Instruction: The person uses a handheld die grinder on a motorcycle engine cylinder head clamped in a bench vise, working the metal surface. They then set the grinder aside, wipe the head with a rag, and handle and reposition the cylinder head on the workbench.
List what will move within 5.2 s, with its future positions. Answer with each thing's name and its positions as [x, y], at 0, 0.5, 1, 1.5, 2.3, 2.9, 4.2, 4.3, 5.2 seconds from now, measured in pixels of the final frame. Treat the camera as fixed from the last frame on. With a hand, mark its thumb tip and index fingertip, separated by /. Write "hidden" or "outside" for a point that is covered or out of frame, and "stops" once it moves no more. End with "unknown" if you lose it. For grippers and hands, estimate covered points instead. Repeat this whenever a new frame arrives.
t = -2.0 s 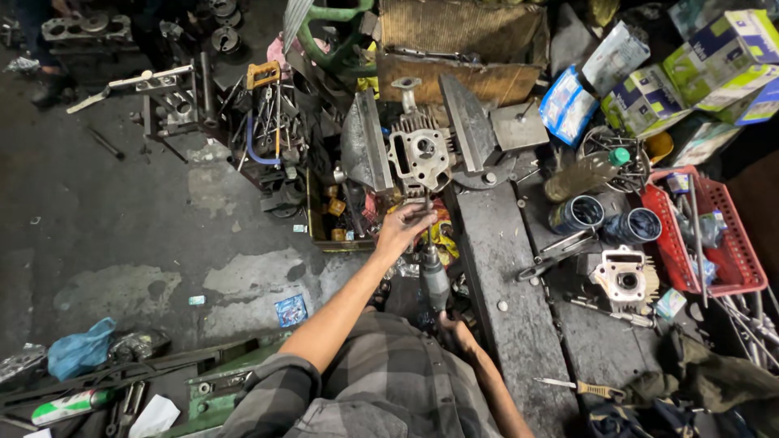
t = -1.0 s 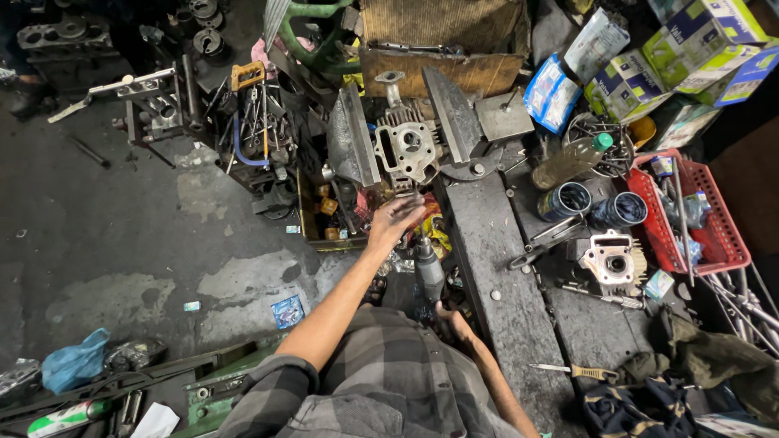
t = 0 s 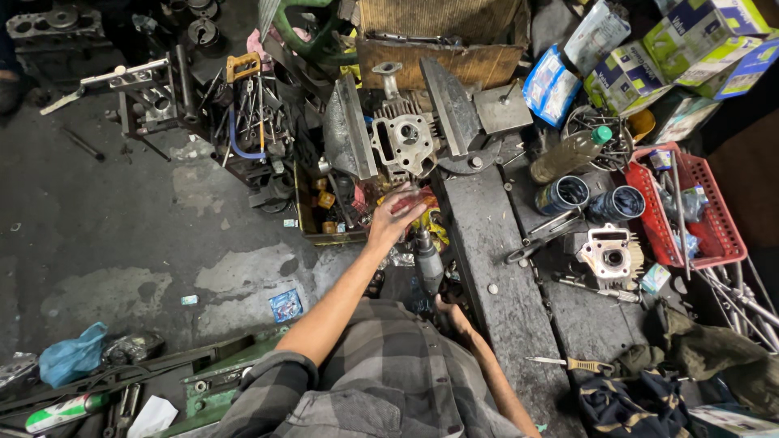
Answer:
gray and red handheld die grinder: [430, 264] [423, 249] [415, 242] [431, 234] [446, 241] [453, 249] [463, 155] [459, 149] [462, 134]
left hand: [423, 204]/[418, 189] [418, 195]/[414, 179] [413, 189]/[409, 174] [430, 178]/[424, 163] [450, 191]/[443, 177] [455, 196]/[450, 182] [471, 121]/[467, 112] [469, 120]/[465, 114] [475, 104]/[470, 111]
right hand: [430, 282]/[426, 303] [426, 273]/[422, 295] [418, 267]/[416, 286] [430, 257]/[425, 277] [446, 266]/[443, 277] [451, 270]/[446, 287] [464, 179]/[458, 186] [458, 171]/[450, 184] [460, 158]/[459, 179]

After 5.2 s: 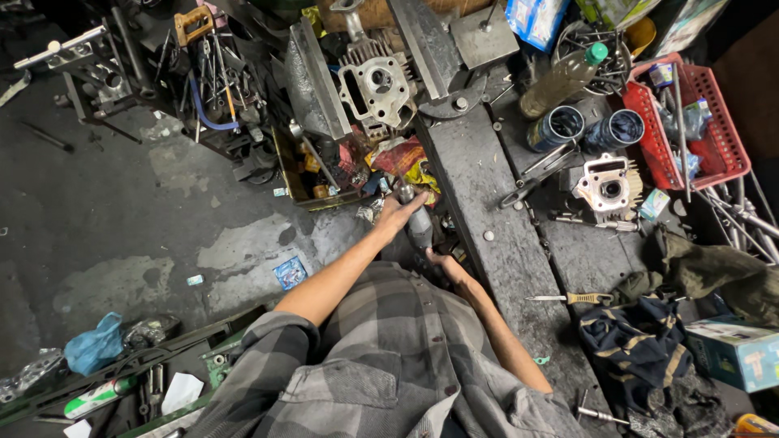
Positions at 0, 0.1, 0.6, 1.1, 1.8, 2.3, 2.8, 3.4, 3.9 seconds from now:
gray and red handheld die grinder: [419, 221] [420, 221] [414, 215] [408, 206] [412, 214] [415, 243] [404, 247] [409, 261] [430, 284]
left hand: [427, 194]/[424, 195] [430, 191]/[425, 192] [423, 185]/[421, 188] [418, 177]/[416, 181] [420, 185]/[418, 187] [424, 220]/[415, 209] [414, 225]/[404, 212] [419, 240]/[410, 228] [441, 265]/[431, 251]
right hand: [420, 245]/[422, 267] [433, 238]/[418, 255] [428, 226]/[417, 243] [415, 230]/[406, 244] [417, 240]/[412, 251] [416, 265]/[409, 274] [409, 272]/[404, 284] [414, 283]/[406, 297] [430, 304]/[427, 318]

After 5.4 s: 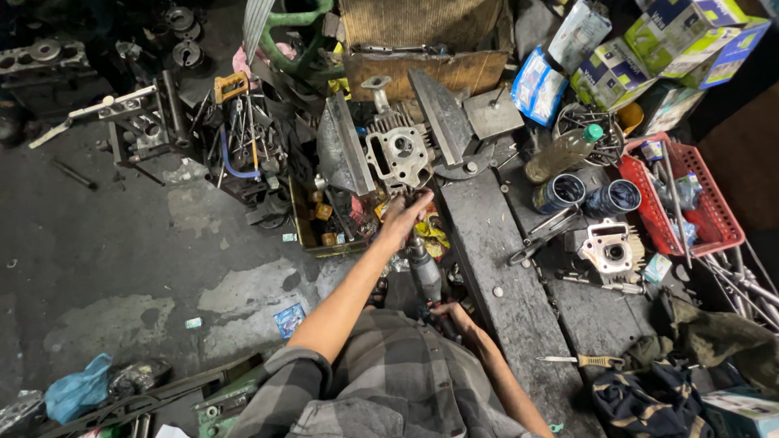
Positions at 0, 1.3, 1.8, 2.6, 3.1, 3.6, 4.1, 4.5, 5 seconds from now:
gray and red handheld die grinder: [425, 270] [416, 275] [419, 275] [419, 282] [422, 282] [421, 282] [429, 291] [432, 292] [438, 288]
left hand: [430, 196]/[422, 214] [423, 207]/[420, 208] [424, 210]/[420, 203] [428, 219]/[425, 208] [423, 208]/[420, 217] [419, 202]/[422, 213] [406, 217]/[421, 225] [408, 219]/[425, 226] [416, 216]/[431, 224]
right hand: [426, 306]/[422, 307] [416, 308]/[410, 309] [417, 309]/[411, 308] [416, 314]/[408, 310] [421, 317]/[417, 316] [422, 317]/[412, 311] [429, 324]/[419, 317] [432, 328]/[423, 319] [438, 322]/[431, 321]

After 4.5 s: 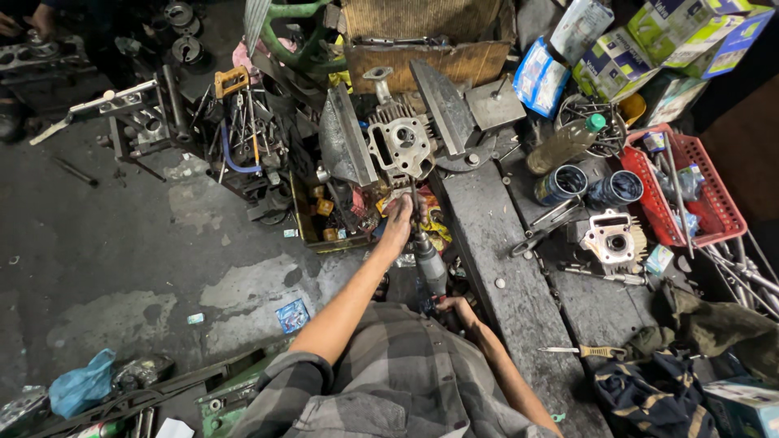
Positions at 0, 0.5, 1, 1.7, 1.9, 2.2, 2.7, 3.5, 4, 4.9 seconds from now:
gray and red handheld die grinder: [431, 265] [437, 262] [423, 265] [421, 269] [421, 270] [419, 272] [418, 281] [415, 291] stops
left hand: [407, 192]/[424, 200] [415, 189]/[430, 198] [401, 191]/[417, 199] [401, 210]/[415, 216] [413, 234]/[417, 232] [409, 233]/[413, 226] [419, 278]/[415, 256] [418, 286]/[412, 266] [394, 228]/[407, 225] [403, 235]/[403, 225]
right hand: [431, 302]/[423, 293] [437, 296]/[430, 296] [423, 299]/[419, 305] [423, 308]/[417, 307] [420, 306]/[414, 304] [421, 310]/[412, 303] [414, 318]/[410, 324] [415, 316]/[414, 323] [416, 315]/[414, 330] [417, 321]/[414, 336]

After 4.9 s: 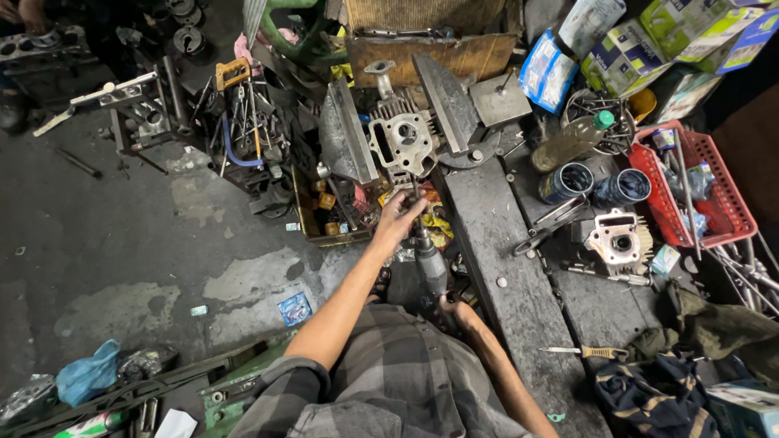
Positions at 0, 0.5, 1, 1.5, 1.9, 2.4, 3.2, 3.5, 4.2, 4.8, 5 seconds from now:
gray and red handheld die grinder: [431, 262] [431, 261] [432, 261] [433, 260] [435, 260] [435, 260] [438, 263] [437, 263] [435, 265] [433, 273] [432, 278]
left hand: [424, 202]/[423, 194] [427, 201]/[422, 190] [438, 201]/[433, 192] [441, 192]/[439, 189] [438, 190]/[437, 191] [439, 192]/[437, 193] [431, 210]/[431, 200] [425, 215]/[422, 205] [416, 214]/[415, 208] [435, 258]/[430, 244] [438, 264]/[429, 256]
right hand: [434, 291]/[429, 306] [434, 289]/[431, 296] [434, 289]/[432, 305] [432, 285]/[433, 290] [436, 287]/[442, 289] [437, 286]/[437, 297] [443, 292]/[441, 310] [443, 294]/[440, 314] [443, 297]/[440, 314] [437, 299]/[433, 311] [433, 301]/[430, 311]

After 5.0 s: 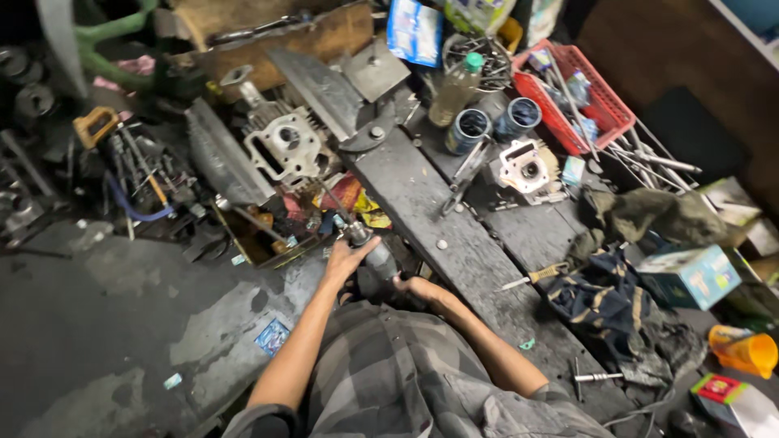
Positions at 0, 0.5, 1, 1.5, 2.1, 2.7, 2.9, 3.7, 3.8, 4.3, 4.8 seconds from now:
gray and red handheld die grinder: [379, 255] [367, 264] [374, 265] [389, 275] [404, 281] [414, 283] [410, 284] [418, 286] stops
left hand: [378, 240]/[369, 234] [361, 244]/[356, 240] [368, 247]/[360, 244] [385, 257]/[379, 252] [404, 266]/[395, 258] [412, 268]/[403, 260] [412, 269]/[404, 260] [415, 268]/[408, 261] stops
right hand: [387, 276]/[388, 287] [399, 238]/[398, 231] [475, 143]/[473, 135] [453, 167]/[459, 146] [341, 194]/[327, 163] [351, 191]/[338, 144] [353, 202]/[336, 164] [361, 211]/[351, 165] [357, 204]/[352, 148] [355, 196]/[347, 155] [358, 209]/[350, 167]

